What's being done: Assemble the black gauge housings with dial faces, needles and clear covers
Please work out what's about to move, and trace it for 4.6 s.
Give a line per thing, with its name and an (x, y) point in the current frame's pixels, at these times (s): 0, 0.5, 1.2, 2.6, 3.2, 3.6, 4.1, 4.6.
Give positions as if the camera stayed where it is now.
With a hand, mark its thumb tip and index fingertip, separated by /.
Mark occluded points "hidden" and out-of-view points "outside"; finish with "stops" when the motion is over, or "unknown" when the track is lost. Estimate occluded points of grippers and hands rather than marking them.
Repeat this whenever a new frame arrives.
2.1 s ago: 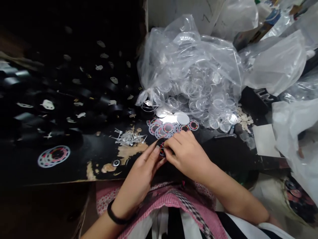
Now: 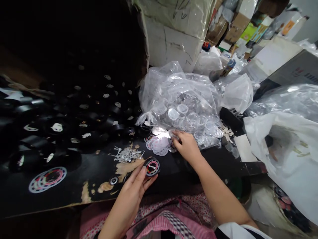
black gauge housing: (50, 158) (50, 158) (50, 158) hidden (127, 172) (138, 171) (132, 171) (140, 166)
red and black dial face: hidden hidden hidden hidden hidden hidden (161, 143) (144, 166)
clear round cover: (173, 135) (178, 131) (160, 136) hidden hidden hidden hidden hidden
left hand: (146, 164)/(149, 160) (146, 163)/(150, 157) (143, 160)/(149, 157) (59, 170)/(48, 155) (119, 179)/(121, 166) (128, 169)/(138, 162) (126, 165)/(139, 160) (136, 166)/(143, 159)
right hand: (173, 137)/(171, 132) (183, 128)/(180, 124) (162, 136)/(158, 129) (121, 177)/(123, 183) (129, 169)/(135, 171) (159, 145)/(164, 138) (162, 143)/(163, 140) (143, 159)/(144, 160)

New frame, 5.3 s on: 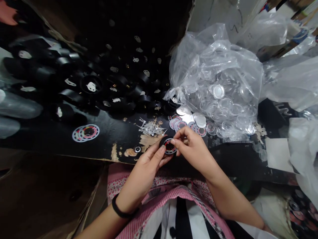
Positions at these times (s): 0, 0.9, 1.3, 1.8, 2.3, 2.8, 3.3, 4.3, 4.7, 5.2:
black gauge housing: (168, 146) (143, 144) (148, 140) (148, 141) (159, 140) (157, 147) (166, 147) (185, 147) (185, 147) (187, 145)
red and black dial face: (170, 146) (143, 144) (148, 140) (148, 141) (161, 142) (159, 149) (166, 146) (185, 147) (186, 146) (187, 145)
white gauge needle: hidden hidden hidden (166, 143) (163, 145) (160, 151) (166, 147) (184, 146) stops
thin dark metal tool: hidden hidden hidden hidden hidden hidden hidden (194, 147) (238, 139) (247, 145)
left hand: (166, 146)/(169, 138) (145, 142)/(148, 139) (147, 140)/(152, 135) (150, 141)/(150, 130) (163, 144)/(162, 134) (165, 150)/(160, 142) (165, 145)/(168, 142) (183, 145)/(185, 146) (179, 144)/(185, 144) (182, 141)/(185, 139)
right hand: (171, 140)/(175, 141) (163, 134)/(164, 135) (164, 141)/(168, 141) (166, 143)/(168, 145) (167, 144)/(168, 148) (166, 150)/(170, 157) (234, 137)/(231, 140) (185, 157)/(186, 166) (251, 140)/(249, 141) (204, 146)/(200, 144)

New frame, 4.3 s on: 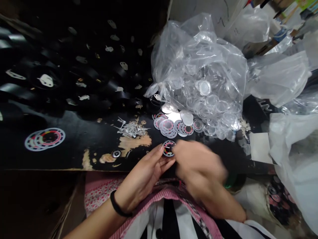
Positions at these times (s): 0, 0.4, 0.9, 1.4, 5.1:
black gauge housing: (168, 149) (170, 148) (170, 147) (161, 143) hidden
red and black dial face: (168, 149) (170, 147) (170, 147) (161, 143) hidden
thin dark metal tool: (176, 150) (223, 138) (226, 144) stops
left hand: (167, 147)/(169, 148) (163, 145)/(170, 145) (164, 143)/(169, 140) (158, 143)/(159, 140) unknown
right hand: (165, 162)/(167, 172) (235, 138)/(233, 139) (188, 147)/(184, 145) (163, 144)/(163, 146) (165, 133)/(165, 125)

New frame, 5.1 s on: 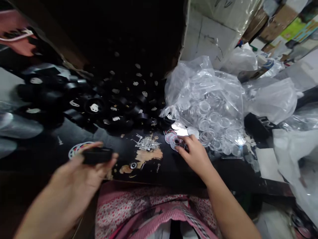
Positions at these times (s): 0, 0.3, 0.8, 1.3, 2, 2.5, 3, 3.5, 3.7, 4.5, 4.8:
black gauge housing: hidden (145, 161) (159, 153) (157, 153) (165, 151) (168, 153) (168, 156) (169, 158) (168, 159) (149, 163) (134, 146)
red and black dial face: (180, 143) (178, 141) (163, 155) (174, 152) (181, 145) (170, 155) (170, 158) (171, 159) (170, 160) (150, 163) (134, 146)
right hand: (175, 147)/(175, 140) (176, 142)/(177, 135) (169, 150)/(163, 146) (175, 146)/(178, 145) (185, 140)/(182, 143) (170, 150)/(174, 151) (171, 153)/(178, 153) (170, 154)/(178, 153) (169, 156)/(177, 156) (162, 157)/(161, 157) (158, 145)/(160, 144)

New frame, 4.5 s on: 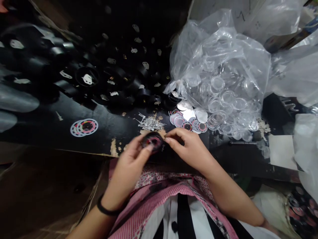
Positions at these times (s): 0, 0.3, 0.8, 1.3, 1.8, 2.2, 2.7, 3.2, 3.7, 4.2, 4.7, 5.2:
black gauge housing: (153, 142) (136, 124) (146, 132) (146, 130) (162, 135) (160, 140) (173, 143) (185, 144) (184, 144) (182, 144) (182, 140) (183, 140)
red and black dial face: (154, 143) (136, 124) (146, 133) (146, 131) (163, 137) (163, 142) (173, 143) (185, 144) (184, 144) (182, 144) (183, 141) (183, 141)
white gauge needle: hidden hidden hidden (165, 136) (165, 139) (162, 144) (173, 143) (184, 143) (183, 143) (181, 143) (183, 141) hidden
thin dark metal tool: (242, 143) (242, 143) (242, 143) (242, 143) (242, 143) (242, 143) (242, 143) (198, 143) (227, 143) (245, 143) (249, 144) (249, 144)
left hand: (153, 142)/(151, 134) (138, 124)/(136, 121) (145, 133)/(146, 127) (150, 132)/(151, 123) (164, 140)/(162, 132) (164, 143)/(160, 136) (173, 139)/(174, 138) (182, 140)/(186, 141) (183, 141)/(185, 141) (178, 140)/(183, 140) (182, 140)/(182, 133) (182, 139)/(181, 133)
right hand: (167, 137)/(166, 137) (162, 125)/(165, 125) (161, 130)/(162, 131) (167, 135)/(168, 139) (168, 137)/(169, 142) (166, 142)/(170, 150) (257, 135)/(252, 132) (209, 141)/(206, 148) (190, 155)/(191, 166) (253, 139)/(250, 139) (187, 142)/(186, 142) (190, 137)/(190, 139)

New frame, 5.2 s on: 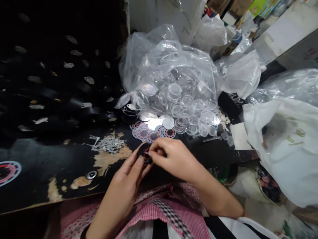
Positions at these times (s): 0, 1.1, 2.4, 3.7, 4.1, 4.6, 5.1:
black gauge housing: (147, 155) (142, 164) hidden hidden hidden hidden hidden
black gauge housing: hidden hidden (119, 159) (125, 157) (131, 159) (126, 169) (95, 165)
red and black dial face: (147, 155) (143, 166) hidden hidden hidden hidden hidden
red and black dial face: hidden hidden hidden (127, 158) (133, 159) (127, 171) (95, 166)
left hand: (144, 154)/(146, 146) (150, 160)/(149, 147) (114, 171)/(108, 150) (113, 157)/(122, 146) (123, 161)/(131, 149) (126, 172)/(127, 160) (93, 166)/(98, 157)
right hand: (154, 150)/(154, 151) (143, 141)/(146, 155) (122, 158)/(130, 157) (135, 152)/(129, 150) (132, 153)/(140, 150) (130, 164)/(131, 159) (120, 154)/(125, 155)

